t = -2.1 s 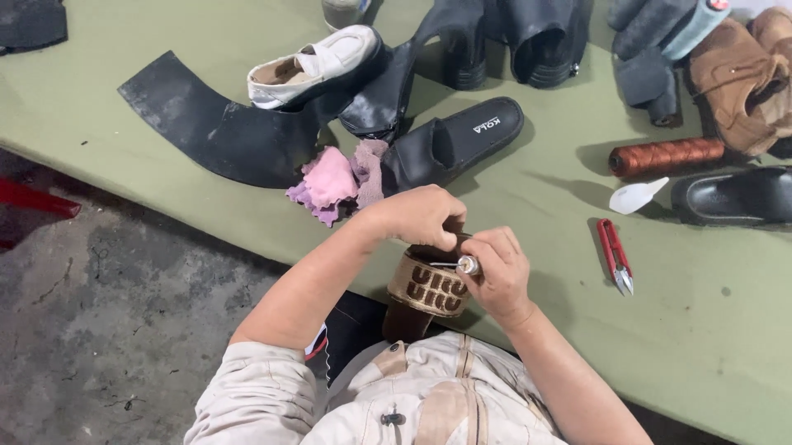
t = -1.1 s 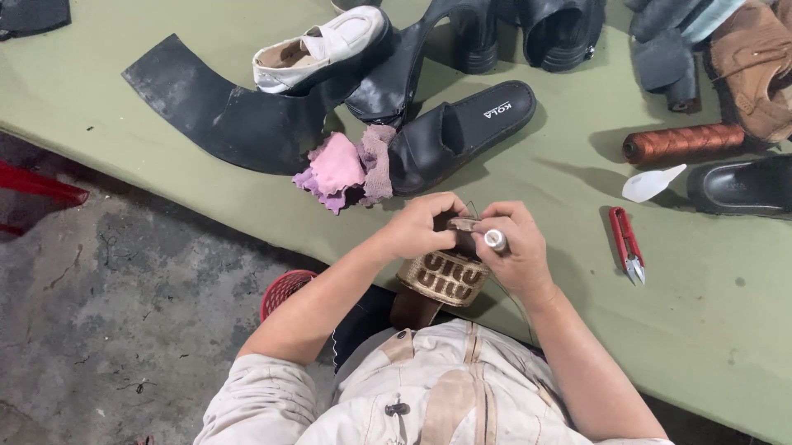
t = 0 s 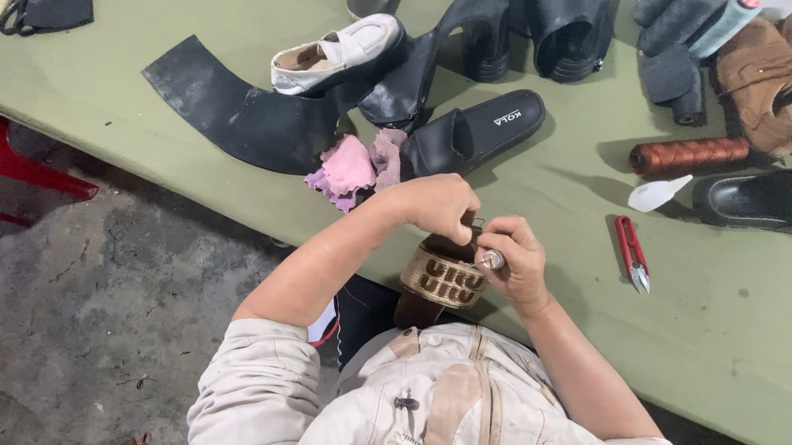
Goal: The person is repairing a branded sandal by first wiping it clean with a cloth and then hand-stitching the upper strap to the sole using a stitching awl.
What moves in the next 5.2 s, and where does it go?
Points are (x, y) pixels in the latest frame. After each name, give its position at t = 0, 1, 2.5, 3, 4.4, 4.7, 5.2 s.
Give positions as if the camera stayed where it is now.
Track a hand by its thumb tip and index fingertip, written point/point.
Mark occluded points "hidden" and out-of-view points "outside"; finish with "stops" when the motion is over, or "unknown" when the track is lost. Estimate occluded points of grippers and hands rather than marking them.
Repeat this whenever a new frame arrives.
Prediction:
brown slide sandal with lettered beige strap: (443, 277) (443, 277) (453, 270) (454, 272) (453, 272) (458, 269) (444, 271)
wooden-handled stitching awl: (491, 260) (494, 243) (533, 261) (508, 279) (488, 243) (492, 237) (477, 238)
left hand: (466, 236)/(460, 232) (479, 228)/(471, 221) (469, 215)/(467, 223) (469, 220)/(465, 226) (470, 227)/(458, 221) (462, 223)/(456, 222) (459, 221)/(449, 219)
right hand: (473, 247)/(477, 243) (480, 236)/(479, 232) (519, 267)/(534, 243) (499, 286)/(500, 262) (497, 251)/(485, 237) (492, 242)/(487, 235) (480, 248)/(472, 233)

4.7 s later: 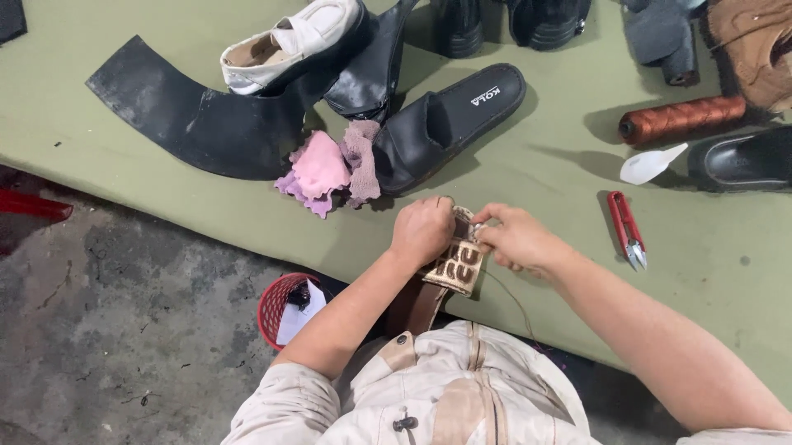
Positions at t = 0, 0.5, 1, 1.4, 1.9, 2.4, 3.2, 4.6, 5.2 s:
brown slide sandal with lettered beige strap: (448, 266) (434, 268) (439, 263) (439, 271) (433, 282) (432, 280) (434, 279) (436, 286) (436, 279)
wooden-handled stitching awl: (480, 230) (465, 233) (460, 227) (473, 243) (487, 262) (487, 262) stops
strand of brown thread: hidden hidden hidden hidden (441, 215) (448, 221) (453, 215) (459, 225) (455, 220)
left hand: (448, 217)/(441, 216) (445, 215)/(434, 213) (441, 210)/(432, 215) (445, 217)/(441, 213) (426, 217)/(418, 199) (441, 226)/(440, 220) (447, 216)/(446, 215) (459, 231)/(462, 221) (452, 220)/(451, 214)
right hand: (481, 236)/(475, 228) (469, 242)/(459, 227) (459, 235)/(456, 219) (463, 253)/(474, 231) (475, 265)/(490, 244) (474, 268)/(495, 247) (479, 265)/(492, 247) stops

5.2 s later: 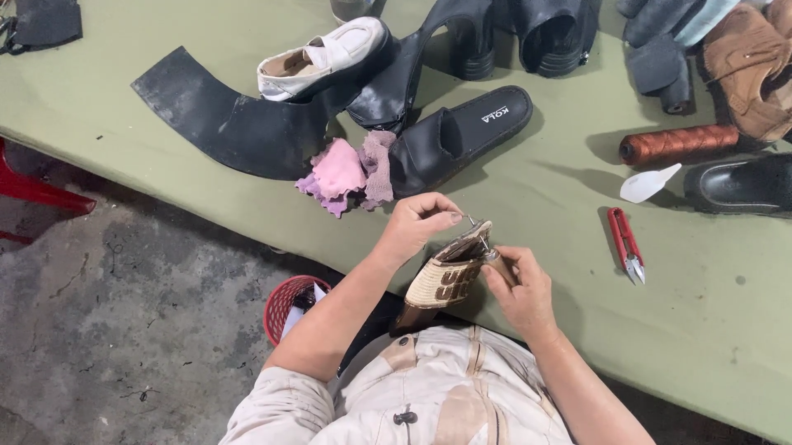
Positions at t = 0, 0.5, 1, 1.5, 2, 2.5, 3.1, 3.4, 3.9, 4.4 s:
wooden-handled stitching awl: (499, 265) (499, 264) (502, 265) (501, 266) (505, 265) (500, 267) (498, 268) (499, 264) (509, 263) (498, 304)
strand of brown thread: (465, 216) (464, 213) (463, 217) (461, 219) (470, 226) (457, 223) (473, 227) (474, 226) (478, 228) (482, 238)
left hand: (462, 217)/(461, 211) (457, 210)/(457, 208) (453, 215)/(453, 214) (467, 213)/(461, 214) (466, 223)/(464, 222) (448, 225)/(446, 223) (458, 240)/(467, 229) (467, 247)/(464, 228) (468, 255)/(468, 239) (473, 266)/(472, 253)
right hand: (487, 268)/(501, 253) (487, 269)/(501, 253) (486, 268)/(500, 253) (487, 269)/(500, 255) (488, 271)/(501, 255) (486, 272)/(500, 257) (483, 283)/(491, 259) (489, 277)/(488, 259) (495, 250)/(497, 242) (489, 238)/(490, 240)

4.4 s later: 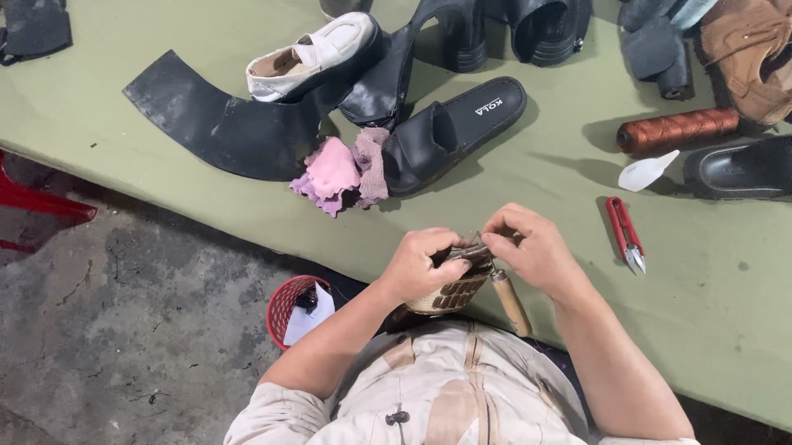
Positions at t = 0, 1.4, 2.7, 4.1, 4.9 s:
brown slide sandal with lettered beige strap: (450, 287) (436, 297) (434, 296) (434, 280) (431, 273)
wooden-handled stitching awl: (509, 300) (509, 300) (509, 300) (465, 312) (453, 294)
strand of brown thread: (476, 236) (468, 245) (465, 244) (443, 222) (443, 222)
left hand: (468, 264)/(467, 251) (460, 262)/(462, 246) (456, 269)/(454, 251) (439, 236)/(439, 235) (443, 237)/(440, 219)
right hand: (483, 236)/(485, 237) (473, 240)/(475, 248) (474, 240)/(478, 246) (451, 257)/(447, 268) (451, 250)/(446, 262)

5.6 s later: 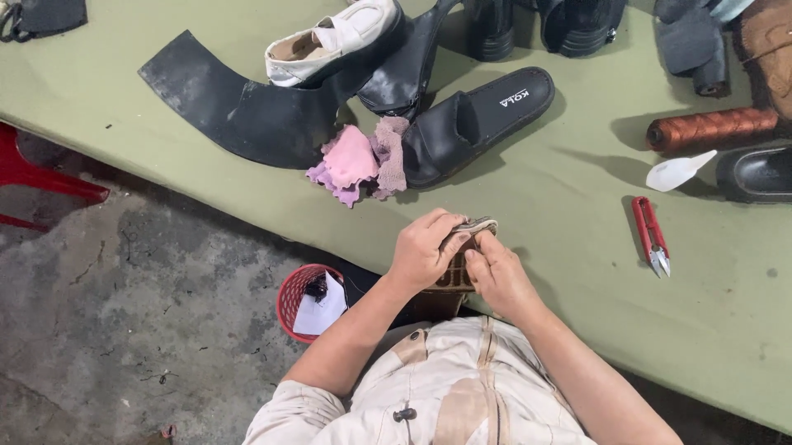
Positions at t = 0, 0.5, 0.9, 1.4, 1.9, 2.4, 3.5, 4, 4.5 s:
left hand: (466, 235)/(464, 222) (465, 236)/(462, 226) (467, 239)/(462, 228) (454, 236)/(459, 235) (456, 240)/(461, 237) (458, 232)/(466, 230) (466, 238)/(464, 236) stops
right hand: (471, 250)/(468, 263) (470, 257)/(464, 268) (472, 260)/(469, 271) (472, 264)/(467, 273) (469, 265)/(470, 283) (478, 260)/(490, 246) (486, 230)/(487, 231) (478, 240)/(476, 237) (494, 228)/(491, 236)

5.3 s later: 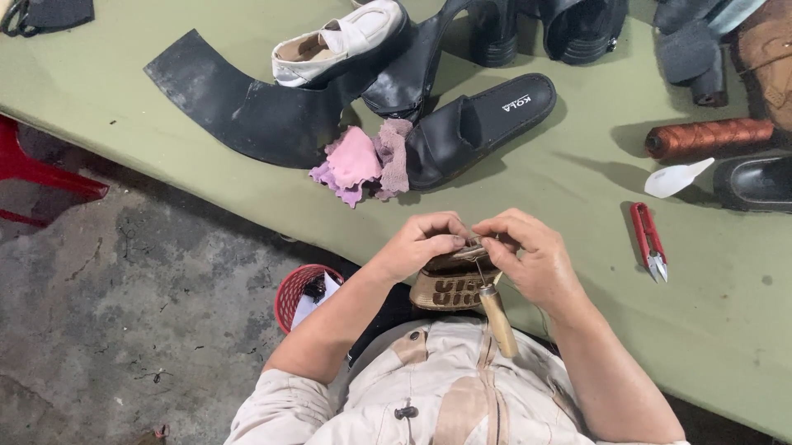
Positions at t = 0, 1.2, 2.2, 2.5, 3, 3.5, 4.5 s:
strand of brown thread: (474, 239) (461, 246) stops
left hand: (464, 241)/(466, 247) (470, 237)/(463, 239) (461, 238)/(454, 246) stops
right hand: (480, 241)/(474, 231) (476, 251)/(469, 247) (475, 248)/(472, 245) (474, 247)/(473, 244) (476, 246)/(474, 245) (474, 254)/(471, 254) (476, 245)/(473, 245)

